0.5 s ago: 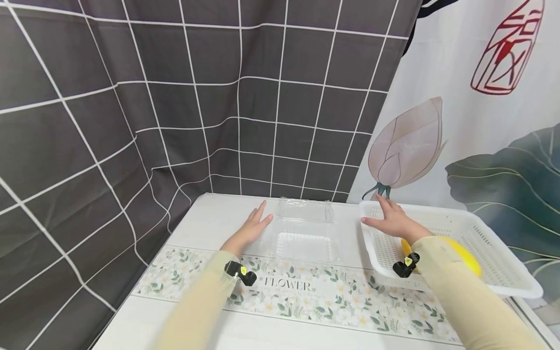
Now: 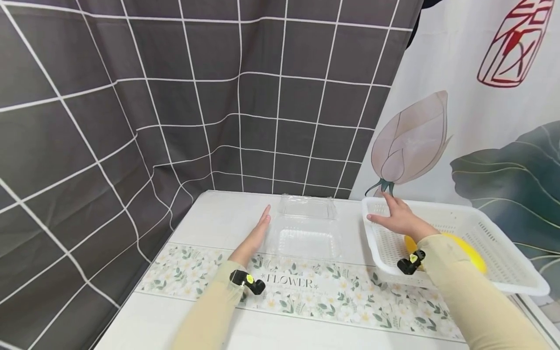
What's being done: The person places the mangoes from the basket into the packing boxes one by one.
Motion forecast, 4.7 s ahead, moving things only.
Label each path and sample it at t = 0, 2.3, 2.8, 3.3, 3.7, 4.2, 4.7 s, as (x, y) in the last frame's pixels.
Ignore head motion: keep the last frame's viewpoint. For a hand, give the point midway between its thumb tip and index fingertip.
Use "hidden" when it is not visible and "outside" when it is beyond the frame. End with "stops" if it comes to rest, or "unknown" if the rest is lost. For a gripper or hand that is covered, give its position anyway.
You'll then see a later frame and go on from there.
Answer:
small yellow mango: (410, 244) hidden (418, 251) (418, 233) (410, 223) (399, 219) (384, 215)
left hand: (272, 209) (280, 225) stops

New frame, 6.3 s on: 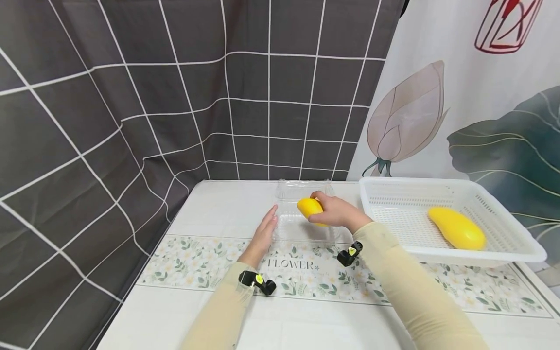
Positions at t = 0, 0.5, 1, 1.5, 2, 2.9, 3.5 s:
small yellow mango: (312, 211) (303, 220) (296, 227) stops
right hand: (314, 209) (303, 218) (295, 226) (291, 227) (290, 226) (312, 210) (370, 181)

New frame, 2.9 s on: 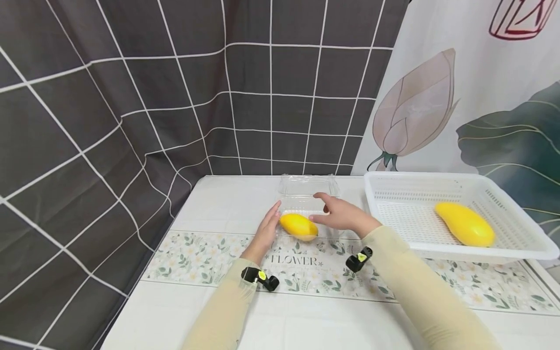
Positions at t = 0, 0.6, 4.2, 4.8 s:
large yellow mango: (466, 225) (466, 225) hidden (399, 183)
right hand: (315, 206) (375, 176) unknown

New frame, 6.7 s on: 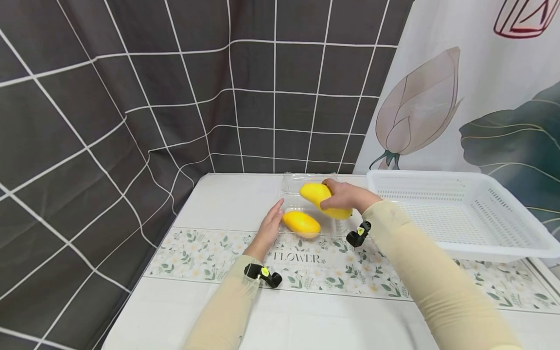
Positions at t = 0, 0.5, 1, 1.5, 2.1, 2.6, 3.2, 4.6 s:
large yellow mango: (325, 200) (321, 208) (321, 212) (321, 213) (320, 214) (321, 213) (321, 219) (321, 219)
right hand: (325, 196) (320, 203) (320, 207) (320, 207) (319, 208) (339, 189) (353, 196) (346, 200)

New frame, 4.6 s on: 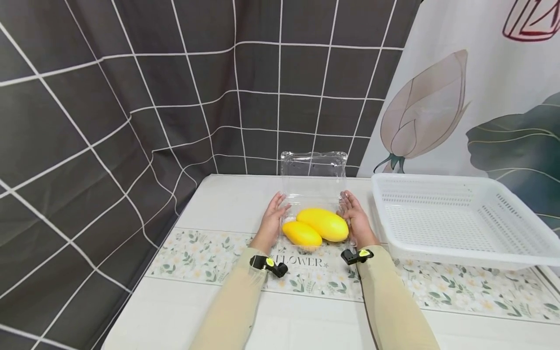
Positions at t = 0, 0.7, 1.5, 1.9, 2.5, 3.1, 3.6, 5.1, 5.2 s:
right hand: (349, 203) (355, 193) (359, 194) (359, 197) (358, 195) (358, 192) (359, 195) (356, 200) (356, 200)

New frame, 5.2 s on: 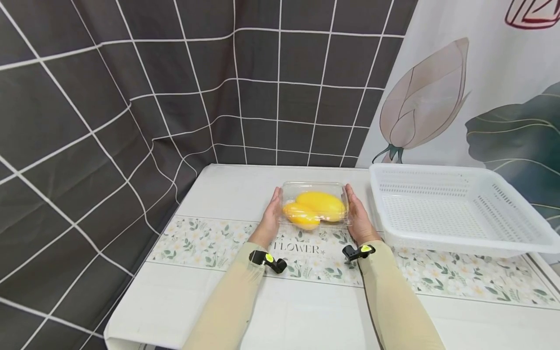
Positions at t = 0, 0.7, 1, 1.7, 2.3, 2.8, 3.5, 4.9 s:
clear plastic clamshell box: (314, 205) (314, 206) (314, 205) (314, 205) (314, 203) (312, 194) stops
left hand: (282, 191) (283, 197) (283, 202) (283, 204) (285, 205) (282, 198) stops
right hand: (353, 189) (352, 194) (352, 195) (353, 205) (351, 205) (356, 200) (351, 197) (350, 198)

